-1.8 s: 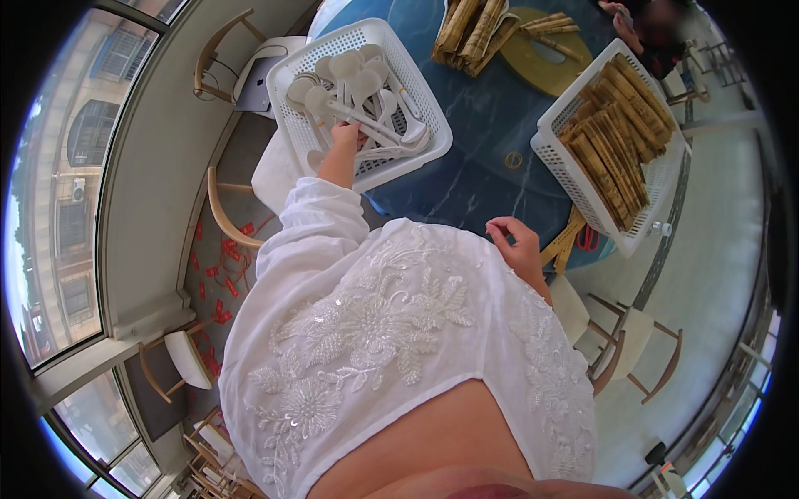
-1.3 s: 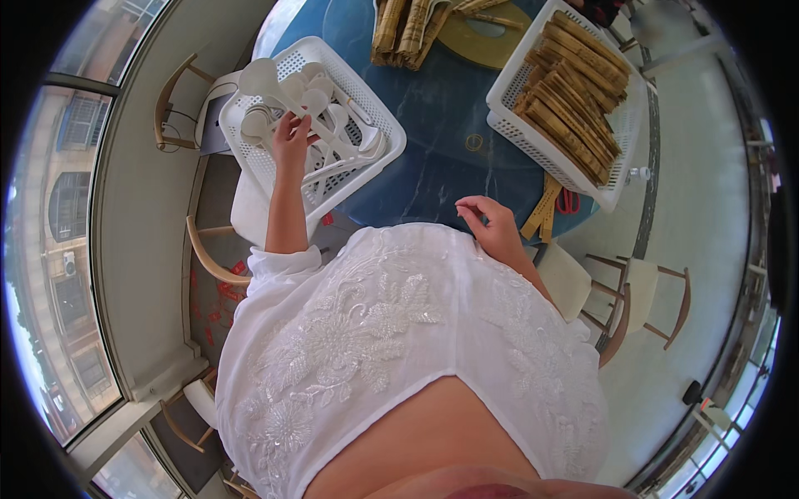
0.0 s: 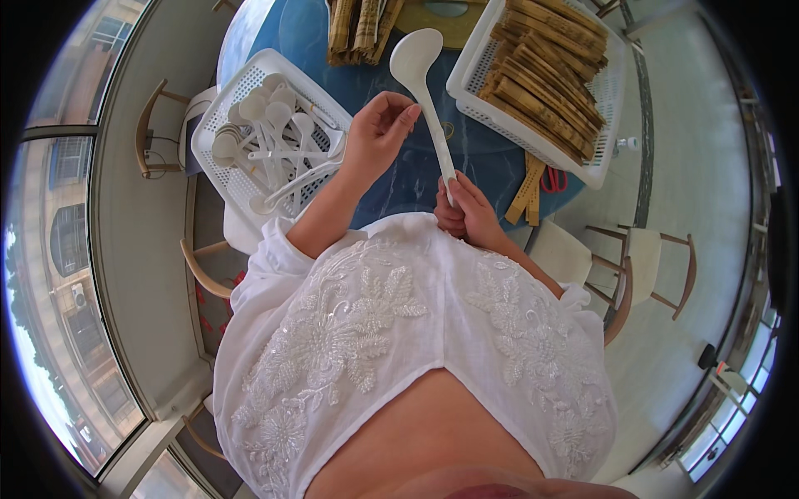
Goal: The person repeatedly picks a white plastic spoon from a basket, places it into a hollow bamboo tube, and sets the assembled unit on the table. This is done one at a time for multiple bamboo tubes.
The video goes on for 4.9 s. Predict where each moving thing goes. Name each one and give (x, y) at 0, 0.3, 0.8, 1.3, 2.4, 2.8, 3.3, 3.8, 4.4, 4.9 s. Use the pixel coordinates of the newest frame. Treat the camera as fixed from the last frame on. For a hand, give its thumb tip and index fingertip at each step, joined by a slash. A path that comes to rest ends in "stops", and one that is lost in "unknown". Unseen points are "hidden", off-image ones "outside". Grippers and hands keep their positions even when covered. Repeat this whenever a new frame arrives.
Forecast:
white plastic ladle: (432, 115) (430, 115) (429, 119) (431, 120) (395, 121) (381, 116) (400, 90) (393, 97) (415, 93) (507, 59)
rolled bamboo slat tube: hidden hidden hidden hidden (528, 122) (531, 122) (492, 100) (429, 131) (422, 134) (424, 138)
left hand: (408, 103)/(417, 111) (411, 103)/(430, 90) (412, 107)/(430, 96) (413, 113)/(432, 97) (402, 129)/(412, 149) (390, 124)/(405, 142) (407, 96)/(431, 105) (396, 101)/(421, 108) (416, 135)/(411, 98) (415, 160)/(425, 111)
right hand: (450, 180)/(443, 190) (452, 182)/(442, 194) (450, 186)/(440, 198) (452, 188)/(442, 200) (560, 113)/(564, 100) (555, 118)/(566, 102) (492, 127)/(496, 96) (411, 174)/(416, 154) (416, 173)/(410, 172) (502, 111)/(477, 100)

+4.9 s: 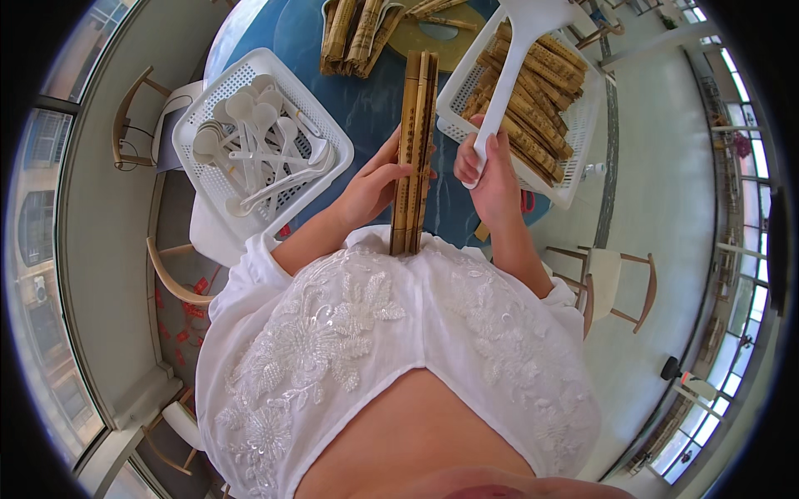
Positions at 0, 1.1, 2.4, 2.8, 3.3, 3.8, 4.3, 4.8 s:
white plastic ladle: (504, 87) (461, 84) (455, 80) (449, 88) (441, 97) (437, 105) (422, 111) (426, 123)
left hand: (408, 171)/(418, 127) (404, 180)/(405, 158) (400, 184)/(401, 164) (401, 190)/(399, 176) (395, 181)/(393, 163) (402, 180)/(401, 167) (407, 183)/(405, 171) (406, 176)/(403, 166)
right hand: (494, 133)/(472, 121) (445, 101)/(435, 86) (435, 99)/(429, 91) (425, 114)/(423, 99) (415, 136)/(417, 122) (445, 85)/(454, 89) (423, 86)/(431, 90) (430, 100)/(441, 96)

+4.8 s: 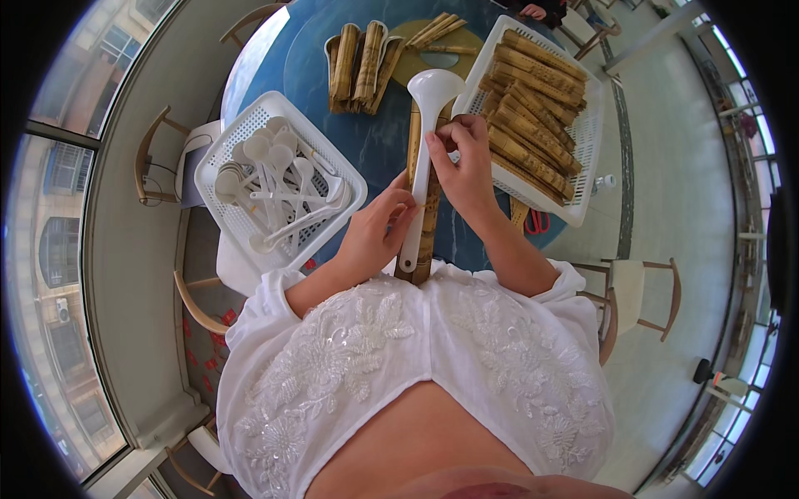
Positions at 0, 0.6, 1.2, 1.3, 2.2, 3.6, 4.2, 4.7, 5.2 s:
white plastic ladle: (423, 162) (426, 161) (433, 141) (431, 140) (339, 52) (355, 49) hidden hidden hidden
rolled bamboo slat tube: (427, 190) (432, 185) (443, 164) (442, 161) (344, 65) stops
white plastic ladle: hidden hidden hidden hidden hidden hidden hidden (315, 211) (301, 199)
left hand: (413, 213)/(409, 203) (417, 210)/(412, 191) (440, 212)/(429, 186) (443, 210)/(422, 174) (350, 81)/(341, 74) (338, 90)/(334, 83) (279, 220)/(269, 220) (281, 199)/(273, 188) (270, 204)/(269, 196)
right hand: (428, 137)/(439, 132) (436, 130)/(434, 119) (443, 128)/(451, 117) (444, 125)/(455, 118) (456, 177)/(450, 172) (524, 165)/(528, 157) (538, 175)/(545, 155) (540, 178)/(555, 159) (521, 179)/(529, 157)

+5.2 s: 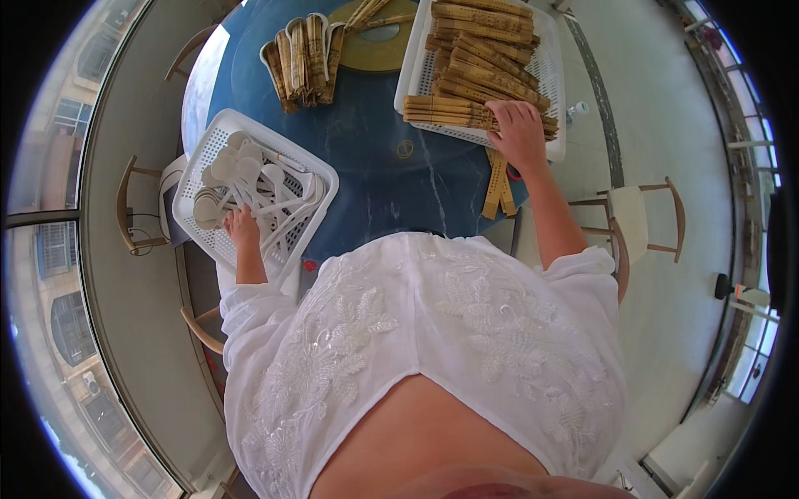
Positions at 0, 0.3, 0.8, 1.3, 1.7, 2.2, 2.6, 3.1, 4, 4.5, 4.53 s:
white plastic ladle: (281, 205) (283, 207) (264, 204) (325, 133) (449, 149) (419, 158) (447, 138) (456, 103) (423, 114) (422, 108) (421, 108)
rolled bamboo slat tube: (474, 116) (462, 116) (435, 131) (401, 149) (400, 147) (393, 137) (372, 136) (372, 156) (391, 150) stops
left hand: (252, 218)/(249, 211) (260, 224)/(253, 220) (243, 242)/(242, 246) (335, 187)/(351, 199) (416, 203)/(409, 193) (406, 171)/(399, 144) (369, 153)/(383, 133) (364, 160)/(397, 147) (389, 175)/(379, 140) (393, 181)/(392, 166) (393, 181)/(392, 168)
right hand: (489, 127)/(490, 103) (481, 136)/(489, 114) (437, 157)/(449, 134) (388, 171)/(407, 136) (405, 156)/(408, 135) (413, 148)/(406, 123) (445, 124)/(430, 126) (457, 84)/(432, 94) (389, 103)/(404, 93) (379, 110)/(403, 94) (378, 113)/(403, 94)

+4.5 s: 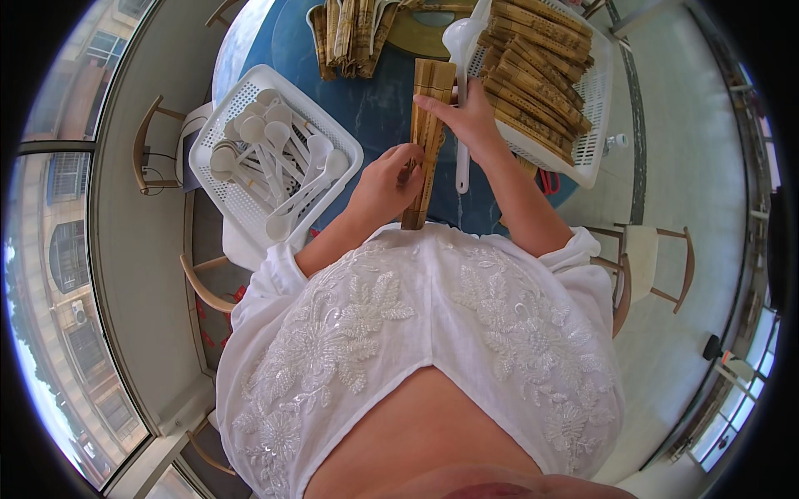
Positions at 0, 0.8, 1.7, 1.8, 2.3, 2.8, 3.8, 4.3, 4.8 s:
white plastic ladle: (462, 102) (460, 105) (463, 105) (468, 101) (480, 76) (449, 78) (409, 93) (414, 128) (414, 136)
left hand: (420, 172)/(421, 158) (419, 177)/(416, 166) (420, 187)/(411, 177) (419, 188)/(412, 178) (421, 182)/(413, 171) (418, 179)/(414, 169) (411, 186)/(410, 176) stops
right hand: (417, 98)/(446, 84) (414, 109)/(448, 92) (423, 113)/(449, 95) (454, 98)/(455, 94) (494, 65)/(470, 55) (449, 67)/(433, 65) (398, 87)/(402, 85) (407, 127)/(443, 68) (406, 145)/(431, 93)

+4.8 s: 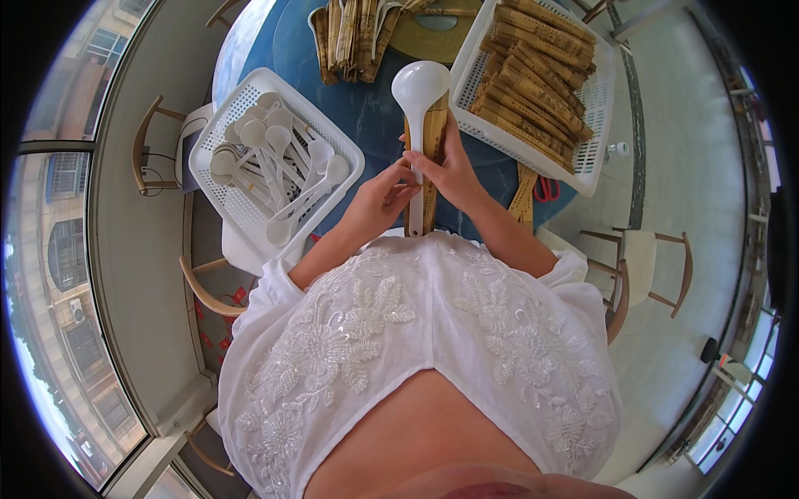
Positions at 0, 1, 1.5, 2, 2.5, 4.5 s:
white plastic ladle: (416, 145) (420, 126) (378, 71) (314, 32) (313, 33) hidden
rolled bamboo slat tube: (427, 160) (430, 137) (390, 81) (323, 27) (324, 29) (316, 43)
left hand: (412, 193)/(411, 182) (437, 187)/(425, 149) (403, 126)/(393, 111) (335, 54)/(316, 51) (331, 48)/(307, 44) (287, 192)/(283, 190)
right hand: (408, 154)/(434, 101) (426, 107)/(427, 103) (426, 109)/(437, 89) (467, 144)/(463, 135) (473, 142)/(465, 136) (441, 191)/(435, 184)

